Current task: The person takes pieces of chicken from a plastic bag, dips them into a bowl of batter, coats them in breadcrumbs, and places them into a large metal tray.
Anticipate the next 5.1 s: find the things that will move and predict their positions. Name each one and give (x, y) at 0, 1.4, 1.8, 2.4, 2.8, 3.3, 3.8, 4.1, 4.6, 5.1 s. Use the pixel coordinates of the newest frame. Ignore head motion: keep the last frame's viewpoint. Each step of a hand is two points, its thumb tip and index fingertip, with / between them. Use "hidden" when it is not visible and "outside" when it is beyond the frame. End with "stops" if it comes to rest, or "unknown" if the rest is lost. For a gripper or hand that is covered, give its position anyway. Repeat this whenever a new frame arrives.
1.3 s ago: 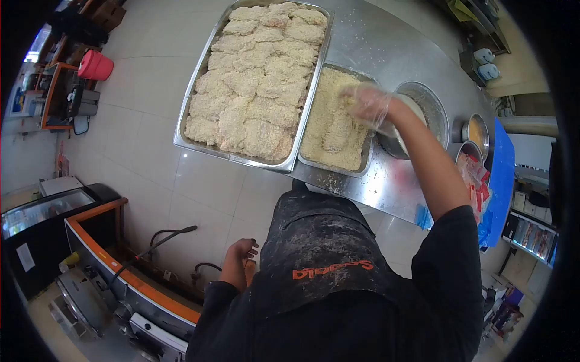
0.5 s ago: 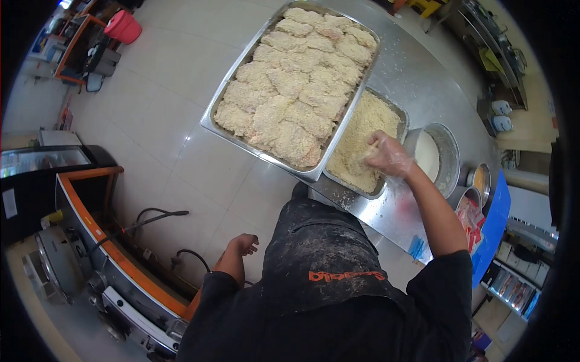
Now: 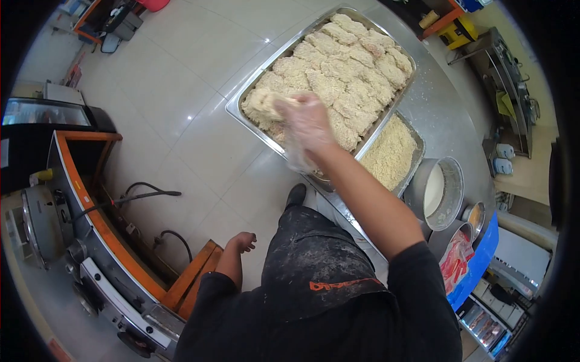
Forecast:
chicken fillet: (270, 103) (282, 94) stops
chicken fillet: hidden hidden hidden (479, 275) (470, 275) (458, 275) (463, 278) (463, 278) (463, 278) (456, 272)
red and clear plastic bag: hidden (469, 256) (453, 240) (469, 266) (468, 259) stops
left hand: (255, 238)/(255, 240) (271, 234)/(268, 232) (299, 264)/(296, 260) (302, 275)/(300, 270) (313, 266)/(310, 262) (300, 265)/(297, 262) (323, 260)/(315, 257) (457, 308)/(463, 299) (447, 321)/(451, 315) (337, 272)/(322, 263)
right hand: (277, 104)/(290, 102) (476, 269)/(476, 265) (453, 245)/(454, 240) (477, 273)/(481, 265) (476, 274)/(483, 266) (461, 268)/(463, 261) (477, 272)/(477, 263) (493, 285)/(495, 270) (485, 293)/(484, 271) (456, 272)/(460, 264)

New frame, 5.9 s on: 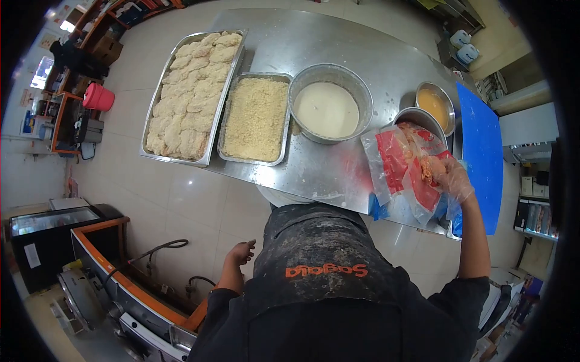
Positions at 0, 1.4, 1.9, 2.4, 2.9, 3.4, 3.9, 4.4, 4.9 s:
chicken fillet: (430, 169) (318, 102) (316, 88) (313, 98) (317, 100) (245, 115) (243, 129) stops
left hand: (254, 241)/(254, 249) (231, 241)/(234, 249) (224, 244)/(226, 253) (209, 235)/(213, 243) (209, 237)/(213, 245) (209, 238)/(213, 246) (210, 251)/(211, 260) (209, 237)/(213, 246) (216, 251)/(217, 258)
right hand: (432, 170)/(435, 170) (343, 103)/(346, 102) (322, 91)/(331, 92) (316, 97)/(337, 91) (336, 99)/(341, 93) (268, 96)/(271, 91) (247, 107)/(243, 91) (235, 131)/(236, 109) (242, 117)/(239, 108)

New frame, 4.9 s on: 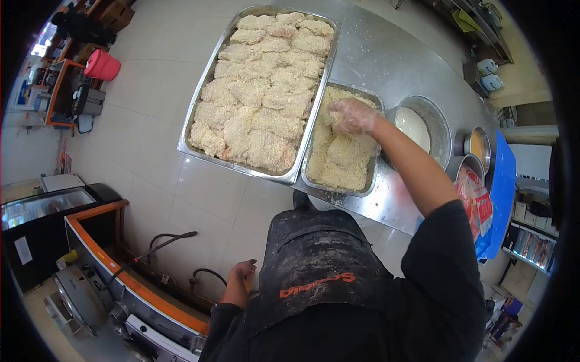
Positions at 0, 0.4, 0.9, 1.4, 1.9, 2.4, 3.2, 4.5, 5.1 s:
chicken fillet: (345, 151) (345, 151) hidden hidden hidden hidden (357, 147) (323, 135) (261, 148)
left hand: (255, 261)/(255, 268) (254, 259)/(254, 266) (224, 102)/(257, 99) (160, 88)/(159, 88) (181, 105)/(174, 106) (184, 105)/(180, 104) (184, 106)/(180, 105) (177, 107)/(180, 112) (179, 109)/(177, 113)
right hand: (335, 130)/(328, 116) (367, 138)/(346, 117) (353, 156)/(344, 147) (330, 127)/(337, 104) (336, 108)/(342, 106) (327, 117)/(338, 109) (347, 116)/(352, 109) (333, 139)/(333, 131) (257, 139)/(272, 123)

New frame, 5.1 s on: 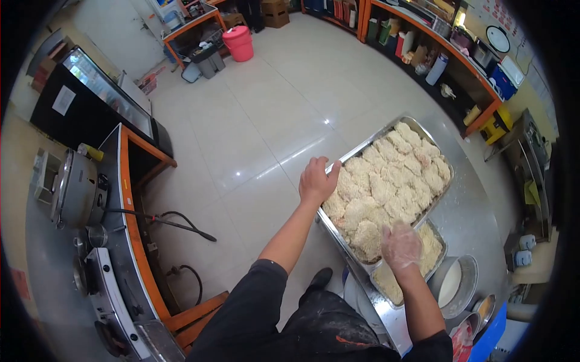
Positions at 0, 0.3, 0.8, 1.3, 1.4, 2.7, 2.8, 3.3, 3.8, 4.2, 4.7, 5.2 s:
chicken fillet with ragged end: hidden hidden hidden hidden hidden hidden (476, 335) (478, 358) (452, 354) (456, 355) (462, 360) (494, 326)
red and clear plastic bag: (465, 336) (465, 336) (465, 336) (461, 346) (456, 338) (460, 328) (465, 334) (476, 345) (465, 343) stops
left hand: (338, 164)/(327, 162) (338, 164)/(326, 160) (288, 222)/(275, 217) (310, 313)/(299, 310) (327, 316)/(316, 312) (309, 344)/(299, 342) (303, 349)/(297, 344) (306, 339)/(301, 335) (302, 343)/(298, 340) (313, 347)/(308, 341) (303, 347)/(297, 341) (311, 330)/(302, 328)
right hand: (380, 233)/(391, 227) (351, 229)/(359, 206) (446, 315)/(457, 288) outside (463, 353)/(462, 352) (469, 326)/(468, 322) (476, 335)/(475, 329) outside/(481, 353) (462, 346)/(468, 334) (462, 350)/(463, 344) (471, 355)/(474, 348) (500, 320)/(499, 318)

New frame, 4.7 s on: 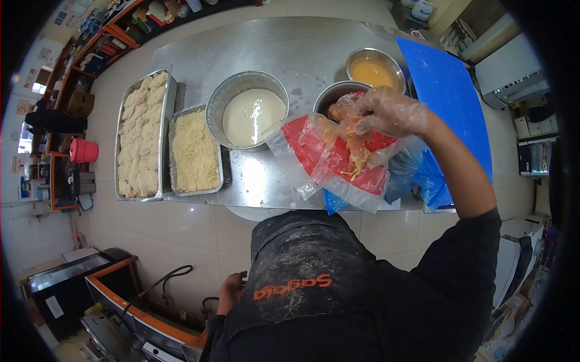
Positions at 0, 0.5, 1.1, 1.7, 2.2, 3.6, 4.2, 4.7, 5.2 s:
chicken fillet with ragged end: (357, 148) (230, 80) (212, 118) (243, 117) (161, 117) (151, 155) (149, 163) stops
left hand: (246, 278)/(246, 276) (235, 260)/(236, 264) (205, 262)/(208, 266) (180, 242)/(184, 246) (188, 254)/(193, 259) (185, 249)/(189, 254) (190, 257)/(195, 262) (187, 246)/(190, 250) (188, 253)/(191, 259)
right hand: (362, 128)/(360, 115) (265, 58)/(276, 57) (237, 123)/(243, 116) (268, 112)/(281, 109) (206, 98)/(220, 101) (177, 132)/(184, 123) (198, 140)/(204, 126) (190, 179)/(203, 162) (168, 164)/(173, 144)

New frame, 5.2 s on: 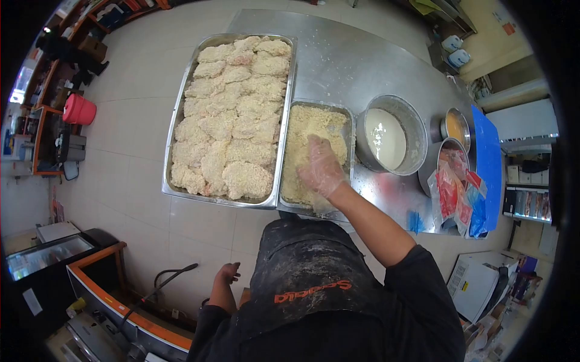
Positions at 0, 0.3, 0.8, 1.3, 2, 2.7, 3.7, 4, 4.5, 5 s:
chicken fillet with ragged end: (309, 164) (309, 164) (309, 164) (309, 164) (309, 164) hidden (312, 157) (306, 159) (296, 136) (153, 160)
left hand: (239, 263)/(238, 269) (240, 274)/(239, 280) (239, 270)/(239, 277) (238, 259)/(236, 265) (238, 266)/(238, 272) (243, 259)/(242, 265) (246, 266)/(247, 270) (245, 272)/(245, 277) (247, 266)/(247, 272) (249, 272)/(251, 277)
right hand: (300, 166)/(311, 141) (292, 151)/(295, 125) (313, 127)/(314, 115) (300, 171)/(316, 139) (300, 129)/(299, 112) (303, 157)/(315, 133) (322, 156)/(324, 142) (322, 154)/(324, 142) (327, 128)/(334, 120) (184, 145)/(193, 141)

